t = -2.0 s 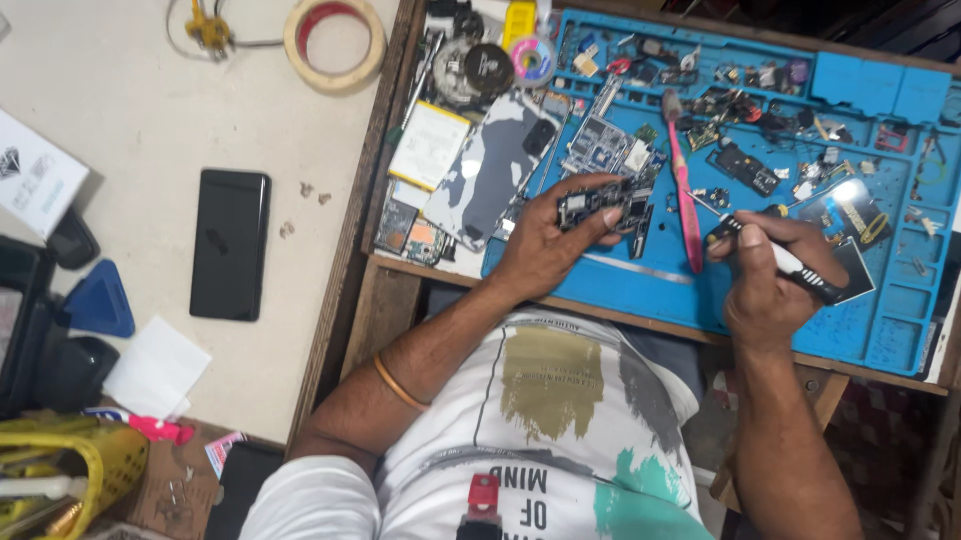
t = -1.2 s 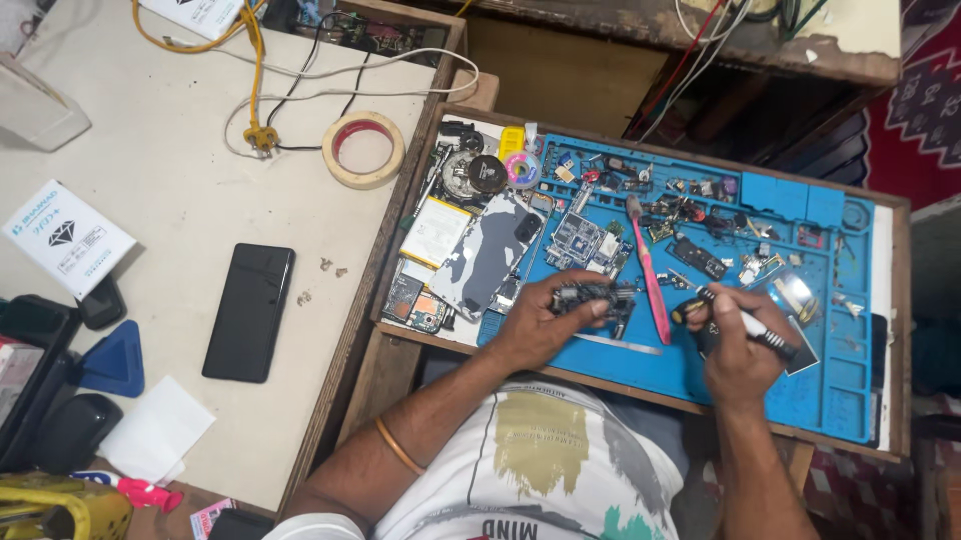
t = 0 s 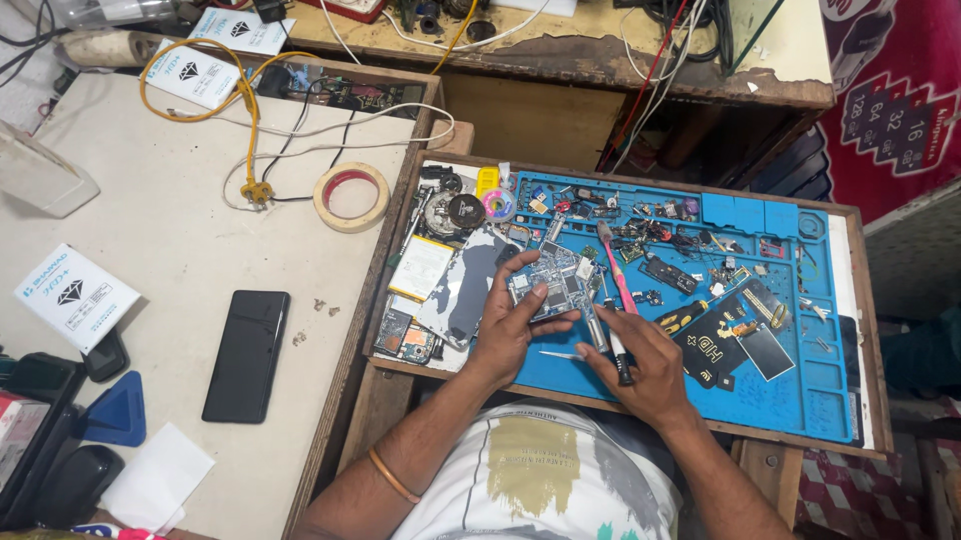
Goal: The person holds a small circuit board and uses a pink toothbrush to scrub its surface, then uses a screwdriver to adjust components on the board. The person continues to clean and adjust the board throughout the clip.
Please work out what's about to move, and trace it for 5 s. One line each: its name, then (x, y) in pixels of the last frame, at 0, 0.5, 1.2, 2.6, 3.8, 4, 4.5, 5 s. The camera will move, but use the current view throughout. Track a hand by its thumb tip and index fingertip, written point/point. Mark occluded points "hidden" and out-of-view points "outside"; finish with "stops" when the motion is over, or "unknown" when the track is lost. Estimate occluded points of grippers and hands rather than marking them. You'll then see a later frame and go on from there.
blue circuit board: (553, 285) (560, 286) (562, 303) (543, 293) (551, 299) (552, 297) (556, 296) (569, 321)
white and black screwdriver: (616, 347) (626, 348) (630, 362) (650, 360) (645, 372) (633, 378) stops
left hand: (542, 286)/(535, 256) (536, 286)/(540, 248) (522, 314)/(577, 277) (496, 274)/(571, 279) (511, 295)/(573, 281) (521, 305)/(562, 262) (529, 286)/(568, 256) (539, 278)/(599, 298)
right hand: (581, 351)/(598, 308) (592, 341)/(609, 317) (598, 342)/(610, 332) (624, 342)/(615, 321) (618, 349)/(613, 334) (606, 356)/(605, 340) (608, 355)/(612, 332) (602, 359)/(610, 340)

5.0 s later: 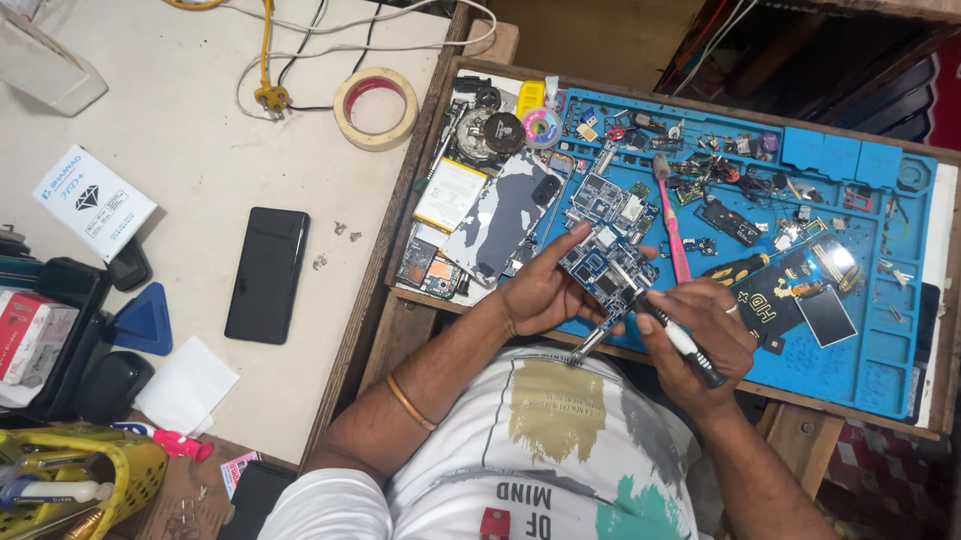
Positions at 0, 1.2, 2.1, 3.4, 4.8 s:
blue circuit board: (608, 268) (609, 260) (586, 237) (593, 228) (616, 215)
white and black screwdriver: (677, 337) (636, 344) (692, 323) (655, 325) (686, 306)
left hand: (579, 219)/(645, 245) (578, 223)/(639, 230) (536, 206)/(607, 212) (536, 207)/(612, 223) (556, 207)/(588, 216)
right hand: (643, 314)/(655, 294) (613, 322)/(621, 300) (664, 295)/(666, 284) (614, 314)/(634, 301) (657, 288)/(655, 288)

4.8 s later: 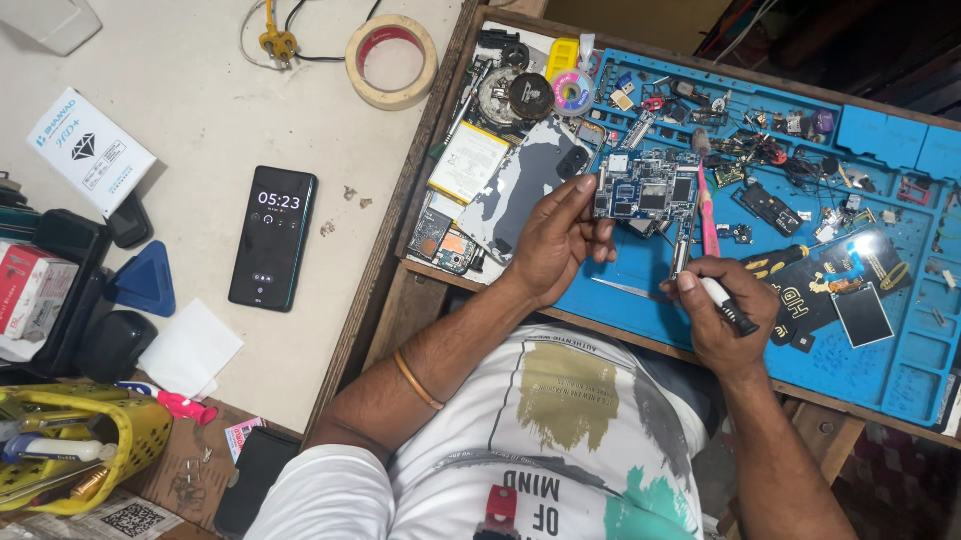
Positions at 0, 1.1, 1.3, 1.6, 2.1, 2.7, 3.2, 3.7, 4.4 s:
blue circuit board: (649, 191) (661, 194) (662, 195) (661, 195) (659, 197) (652, 199) (654, 201) (660, 208) (653, 199)
white and black screwdriver: (716, 294) (718, 274) (720, 275) (721, 276) (729, 272) (723, 278) (719, 280) (716, 282) (728, 280)
left hand: (584, 179)/(617, 190) (600, 200)/(627, 204) (605, 207)/(627, 207) (609, 212)/(629, 209) (608, 206)/(624, 160) (604, 201)/(618, 164) (606, 207)/(621, 167) (619, 224)/(635, 178) (602, 197)/(613, 159)
right hand: (686, 273)/(684, 272) (690, 258)/(698, 244) (693, 256)/(698, 243) stops

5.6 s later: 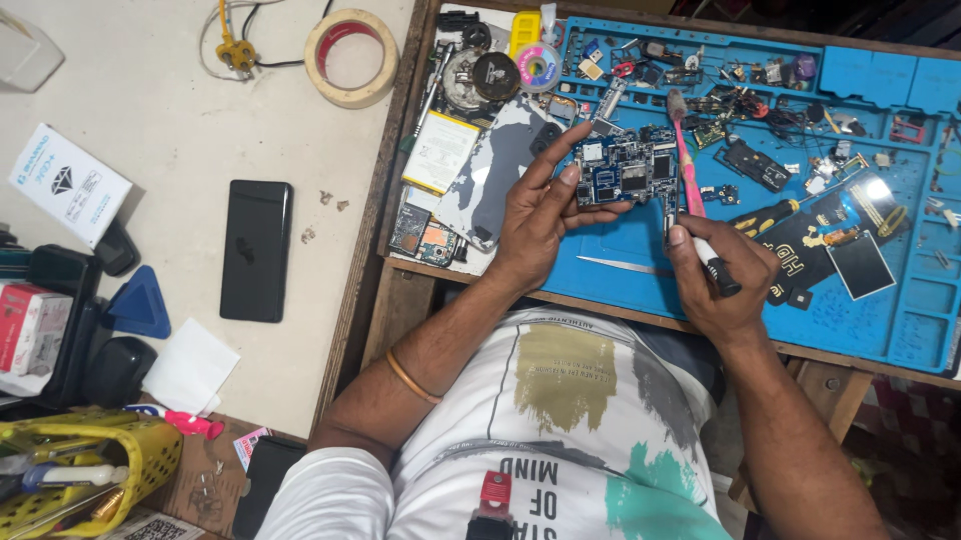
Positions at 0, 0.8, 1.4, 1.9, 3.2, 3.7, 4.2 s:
left hand: (570, 168)/(587, 125) (573, 173)/(585, 126) (578, 175)/(592, 133) (575, 173)/(592, 136) (575, 171)/(577, 162) stops

